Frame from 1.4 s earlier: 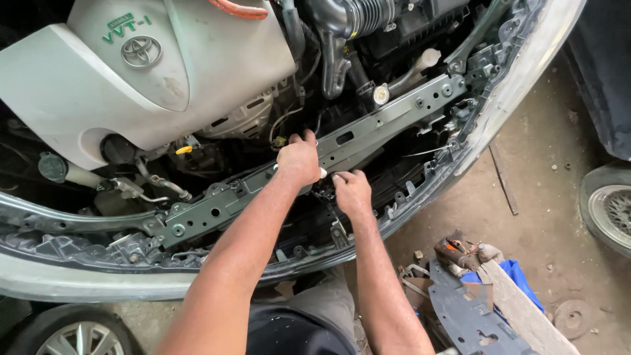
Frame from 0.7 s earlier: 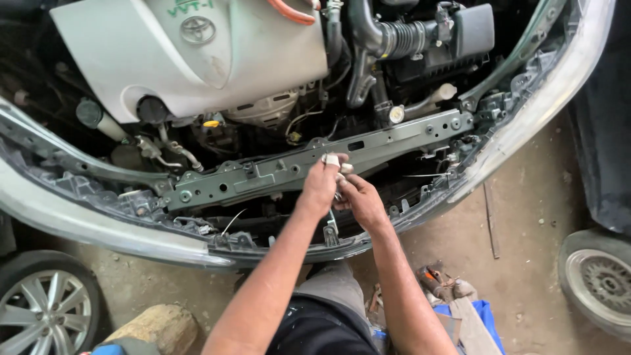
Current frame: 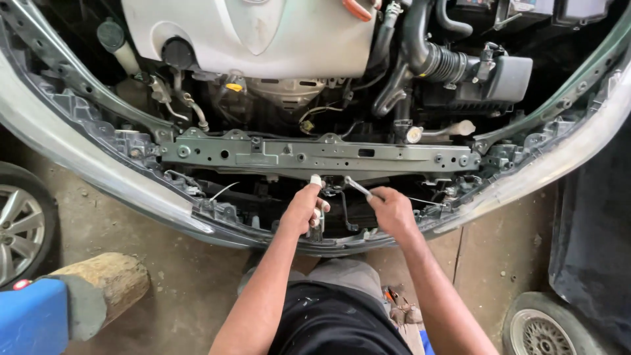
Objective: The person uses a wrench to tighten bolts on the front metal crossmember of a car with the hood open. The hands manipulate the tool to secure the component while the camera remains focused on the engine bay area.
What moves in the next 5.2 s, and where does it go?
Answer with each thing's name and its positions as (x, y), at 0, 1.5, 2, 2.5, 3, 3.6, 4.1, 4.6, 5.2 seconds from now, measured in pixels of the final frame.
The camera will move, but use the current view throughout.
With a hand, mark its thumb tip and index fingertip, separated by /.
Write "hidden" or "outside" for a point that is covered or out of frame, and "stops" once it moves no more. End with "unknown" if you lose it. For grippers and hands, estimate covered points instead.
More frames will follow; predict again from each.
silver metal wrench: (361, 189) (349, 189) (345, 192) (343, 189) (337, 187) (336, 188) (336, 183) (344, 182) (346, 181)
left hand: (316, 182)/(324, 183) (312, 169)/(330, 187) (307, 166)/(332, 185) (294, 168)/(322, 183) (287, 165)/(324, 178) (309, 164)/(326, 182) (326, 170)/(316, 125) (327, 169)/(315, 128) (332, 172)/(316, 128)
right hand: (370, 197)/(371, 192) (348, 186)/(344, 185) (341, 190)/(348, 187) (344, 186)/(344, 201) (339, 190)/(344, 192) (338, 185)/(346, 187) (339, 186)/(344, 186) (346, 184)/(351, 184) (346, 184)/(355, 181)

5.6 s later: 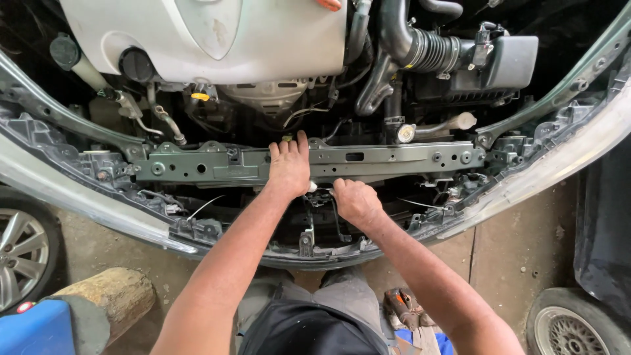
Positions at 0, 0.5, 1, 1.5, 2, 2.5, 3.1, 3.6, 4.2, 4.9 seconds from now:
left hand: (305, 178)/(298, 129) (314, 188)/(301, 132) (314, 187)/(302, 131) (314, 187)/(304, 130) (313, 187)/(303, 131) (308, 179)/(296, 135) (306, 180)/(296, 132) (307, 181)/(295, 133) (301, 179)/(294, 130) (306, 184)/(296, 134)

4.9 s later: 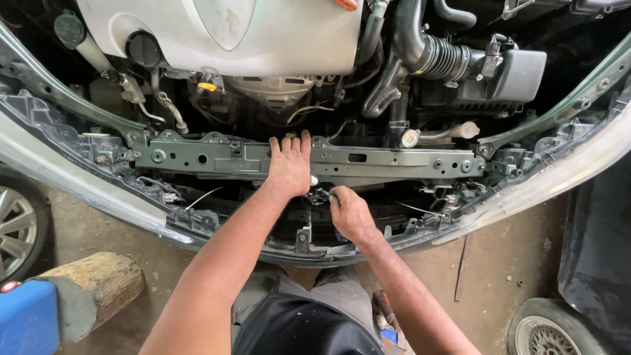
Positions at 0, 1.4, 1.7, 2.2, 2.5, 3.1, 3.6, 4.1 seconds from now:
right hand: (333, 198)/(332, 193) (331, 198)/(330, 189) (325, 202)/(326, 196) (328, 198)/(339, 199) (336, 189)/(348, 192) (338, 192)/(349, 196) (334, 186)/(345, 191) (334, 192)/(345, 191)

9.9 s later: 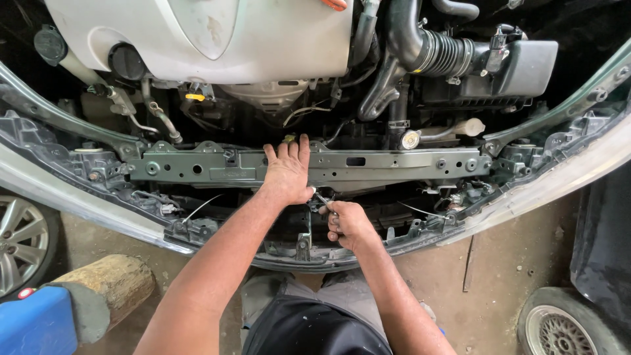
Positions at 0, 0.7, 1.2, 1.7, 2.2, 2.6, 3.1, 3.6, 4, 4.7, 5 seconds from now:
right hand: (331, 203)/(324, 211) (336, 203)/(331, 211) (334, 196)/(337, 211) (334, 196)/(340, 212) (336, 195)/(338, 209) (336, 196)/(340, 208) (336, 196)/(339, 206) (334, 196)/(337, 206) (334, 194)/(338, 206) (332, 203)/(337, 212) (331, 203)/(344, 204)

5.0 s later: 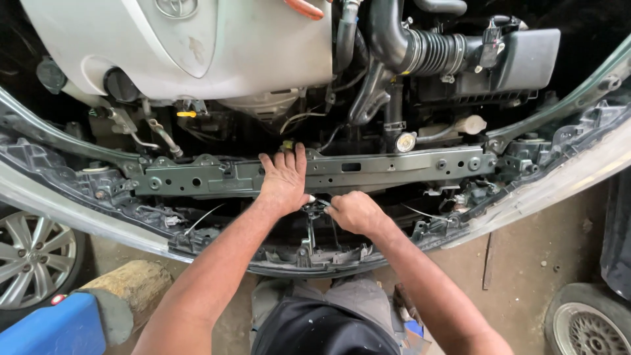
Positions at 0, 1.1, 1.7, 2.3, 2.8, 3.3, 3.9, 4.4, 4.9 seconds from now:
silver metal wrench: (325, 203) (332, 202) (325, 203) (330, 200) (330, 200) (327, 201) (322, 203) (323, 204) (342, 202)
right hand: (327, 210)/(340, 211) (334, 206)/(348, 211) (325, 208)/(337, 211) (332, 200)/(345, 204) (332, 204)/(345, 206) (329, 203)/(342, 209) (323, 206)/(333, 212) (323, 206)/(335, 199) (345, 201)/(353, 200)

